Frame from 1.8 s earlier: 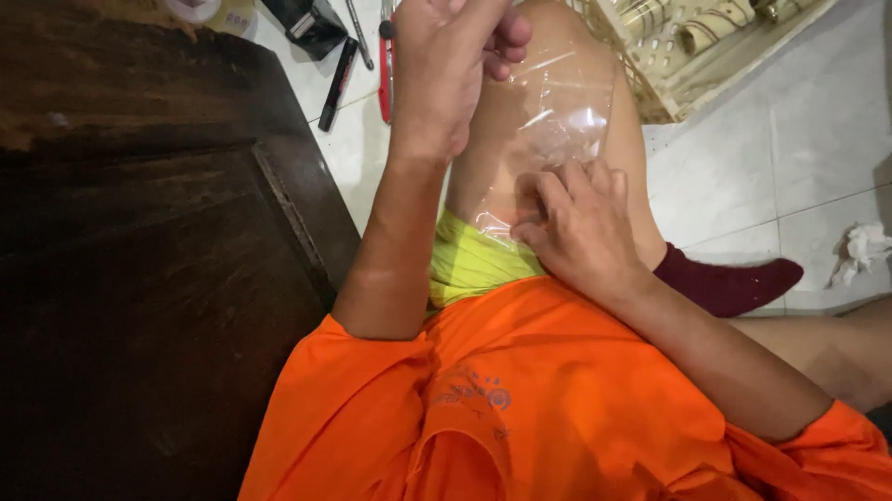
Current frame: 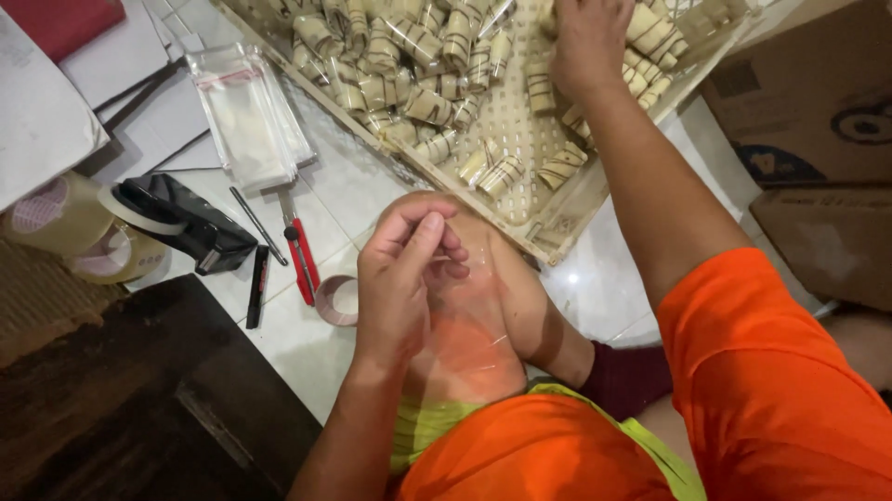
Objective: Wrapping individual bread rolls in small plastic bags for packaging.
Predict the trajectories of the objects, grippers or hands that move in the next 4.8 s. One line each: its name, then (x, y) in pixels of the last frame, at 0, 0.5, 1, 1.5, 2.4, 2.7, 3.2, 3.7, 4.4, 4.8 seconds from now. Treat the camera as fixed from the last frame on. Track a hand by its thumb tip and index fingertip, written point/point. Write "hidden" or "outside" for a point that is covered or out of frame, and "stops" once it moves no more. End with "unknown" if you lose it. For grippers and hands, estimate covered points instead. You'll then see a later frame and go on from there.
striped bread roll: hidden (602, 56) (612, 188) (572, 246) (561, 303) (554, 304) (547, 305) (550, 292) (557, 303) (556, 308)
clear plastic wrapper: (467, 306) (471, 310) (490, 342) (507, 359) (558, 368) (575, 373) (594, 378) (595, 361) (600, 367) (596, 368)
left hand: (433, 220)/(450, 210) (446, 219)/(463, 199) (485, 267)/(495, 236) (508, 282)/(520, 258) (544, 312)/(569, 303) (569, 326)/(580, 300) (583, 363)/(590, 317) (615, 385)/(596, 333) (608, 372)/(596, 334) (601, 364)/(592, 332)
right hand: (572, 45)/(559, 7) (633, 57)/(610, 35) (668, 221)/(609, 211) (567, 351)/(573, 274) (574, 386)/(598, 329) (562, 401)/(600, 340) (602, 414)/(615, 407) (600, 372)/(638, 313) (636, 352)/(626, 327) (595, 385)/(614, 354)

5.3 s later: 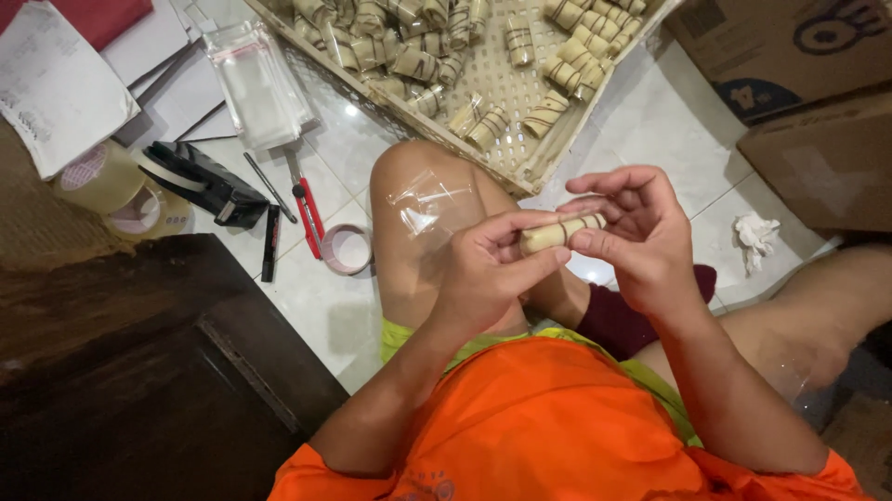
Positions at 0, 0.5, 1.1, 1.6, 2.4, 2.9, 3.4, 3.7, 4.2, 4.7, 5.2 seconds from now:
striped bread roll: (562, 231) (543, 175) (533, 112) (524, 51) stops
striped bread roll: hidden hidden hidden hidden hidden (573, 99) (565, 205) (544, 244) (563, 253) stops
clear plastic wrapper: (562, 230) (510, 193) hidden hidden hidden hidden hidden hidden hidden hidden hidden
clear plastic wrapper: hidden hidden (431, 265) (441, 228) (436, 216) (467, 229) (498, 255) (533, 264) (552, 273) (565, 256) (567, 252)
left hand: (570, 260)/(561, 216) (462, 188)/(441, 149) (283, 177)/(282, 153) (362, 197)/(367, 133) (410, 134)/(424, 111) (455, 156)/(471, 139) (488, 192)/(516, 182) (508, 211)/(538, 202) (547, 247)/(563, 217) (554, 240)/(570, 220) (572, 244)/(570, 219)
right hand: (572, 237)/(603, 181) (529, 212)/(521, 176) (419, 318)/(412, 303) (493, 200)/(489, 177) (570, 12)/outside (623, 58)/(555, 39) (563, 232)/(550, 149) (564, 261)/(533, 181) (566, 294)/(586, 183) (577, 301)/(571, 269) (577, 267)/(588, 267)

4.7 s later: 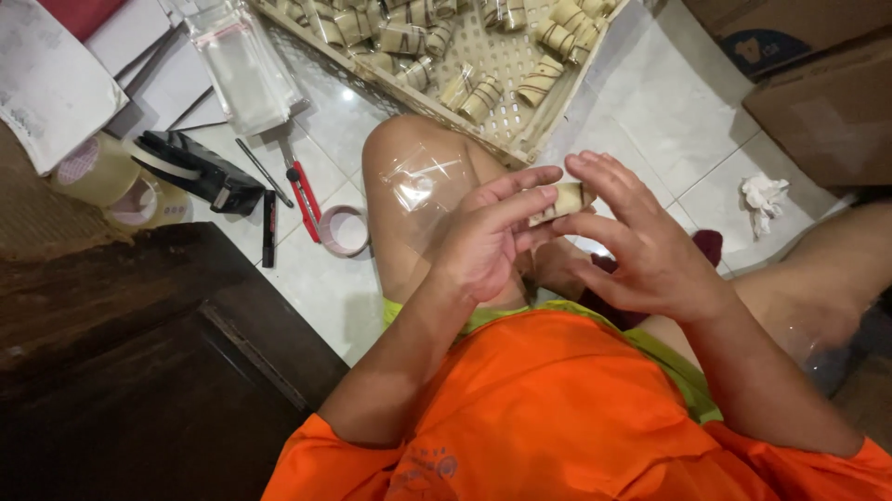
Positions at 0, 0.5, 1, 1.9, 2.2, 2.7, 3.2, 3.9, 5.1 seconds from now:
striped bread roll: (557, 202) (556, 207) (557, 201) (556, 219) (542, 217) (552, 202) (513, 187) hidden hidden
clear plastic wrapper: (555, 212) (556, 207) (557, 201) (557, 216) (545, 213) (552, 202) (513, 187) hidden hidden
clear plastic wrapper: hidden hidden hidden hidden hidden hidden hidden (451, 235) (424, 164)
left hand: (542, 195)/(559, 175) (561, 198)/(560, 175) (567, 203)/(560, 186) (550, 211)/(548, 190) (537, 201)/(538, 183) (556, 205)/(546, 180) (507, 179)/(504, 175) (403, 193)/(420, 196) (408, 111)/(419, 105)
right hand: (570, 258)/(560, 224) (566, 221)/(578, 219) (561, 208)/(587, 180) (573, 192)/(581, 183) (539, 235)/(558, 206) (553, 212)/(564, 184) (509, 219)/(515, 168) (480, 271)/(484, 242) outside

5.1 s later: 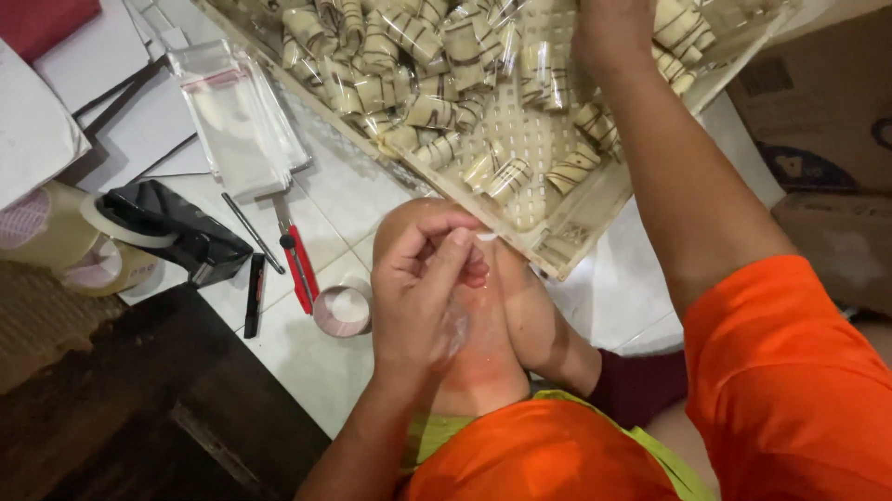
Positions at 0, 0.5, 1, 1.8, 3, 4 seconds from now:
striped bread roll: hidden hidden (692, 67) (635, 305) (601, 385) (602, 379)
clear plastic wrapper: (471, 299) (476, 297) (490, 326) (515, 349) (594, 388) (609, 377)
left hand: (461, 234)/(471, 222) (481, 242)/(490, 228) (493, 257)/(506, 249) (532, 292)/(537, 278) (605, 363)/(597, 315) (622, 392)/(599, 348)
right hand: (599, 42)/(596, 11) (580, 43)/outside (695, 92)/(680, 15) (620, 341)/(636, 274) (597, 397)/(613, 348) (616, 382)/(646, 341)

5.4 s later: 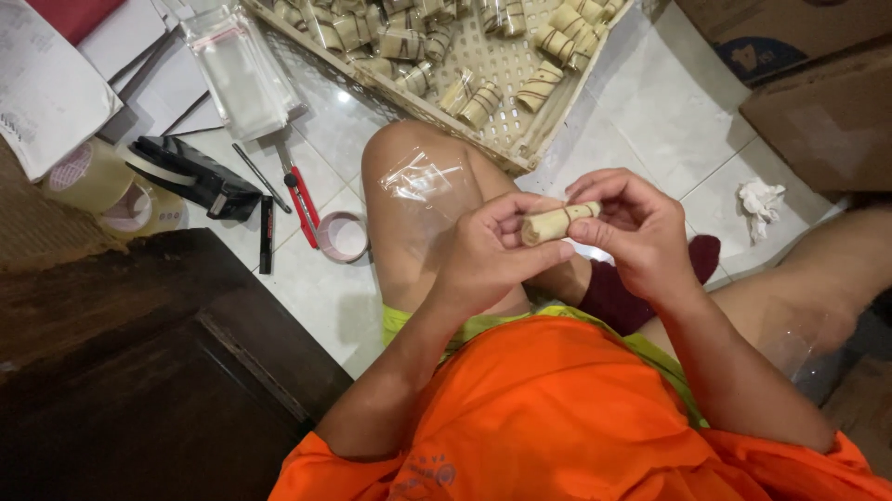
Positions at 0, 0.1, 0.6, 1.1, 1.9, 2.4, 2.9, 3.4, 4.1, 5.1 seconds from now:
striped bread roll: (560, 221) (553, 219) (517, 199) hidden hidden hidden hidden hidden hidden hidden
striped bread roll: hidden hidden hidden hidden hidden hidden hidden (558, 5) (548, 224) (601, 209)
clear plastic wrapper: (560, 221) (553, 219) (517, 199) hidden hidden hidden hidden hidden hidden hidden
clear plastic wrapper: hidden hidden hidden (435, 218) (441, 202) (445, 163) (438, 157) (480, 165) (538, 244) (542, 222)
left hand: (573, 253)/(557, 204) (565, 244)/(552, 201) (494, 175)/(460, 146) (393, 177)/(402, 152) (444, 147)/(444, 125) (439, 122)/(445, 111) (438, 113)/(448, 106) (446, 124)/(468, 109) (511, 200)/(539, 192) (514, 197)/(548, 197)
right hand: (567, 225)/(580, 201) (570, 226)/(591, 171) (519, 225)/(519, 184) (452, 262)/(477, 210) (525, 57)/(520, 34) outside outside outside (551, 244)/(535, 168) (597, 234)/(589, 184)

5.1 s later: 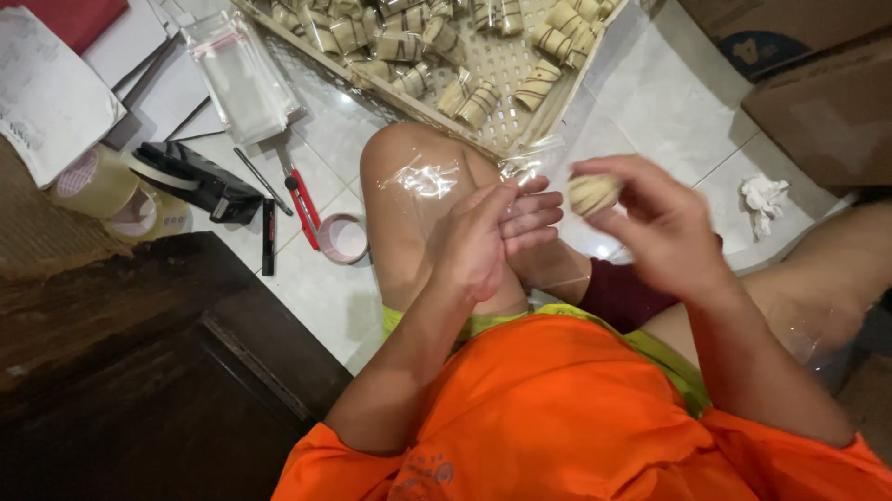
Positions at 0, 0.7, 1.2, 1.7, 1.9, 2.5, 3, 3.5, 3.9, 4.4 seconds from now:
striped bread roll: (594, 193) (569, 213) (556, 222) (549, 229) (552, 231) (550, 219) (546, 232) (549, 234) (561, 224) (557, 219)
clear plastic wrapper: (537, 209) (542, 212) (549, 212) (555, 214) (558, 217) (559, 215) (549, 230) (559, 223) (561, 221) (557, 212)
left hand: (508, 184)/(542, 184) (519, 182)/(540, 180) (545, 198)/(557, 186) (548, 203)/(555, 188) (556, 206)/(561, 195) (561, 219)/(561, 203) (559, 235)/(558, 211) (552, 220)/(552, 203) (553, 208)/(551, 198) (521, 209)/(547, 178)
right hand: (591, 219)/(581, 169) (561, 234)/(587, 196) (564, 252)/(575, 189) (560, 250)/(572, 244) (565, 237)/(589, 225) (555, 225)/(589, 169) (569, 229)/(580, 213) (551, 260)/(562, 225) (564, 251)/(584, 200) (576, 227)/(601, 210)

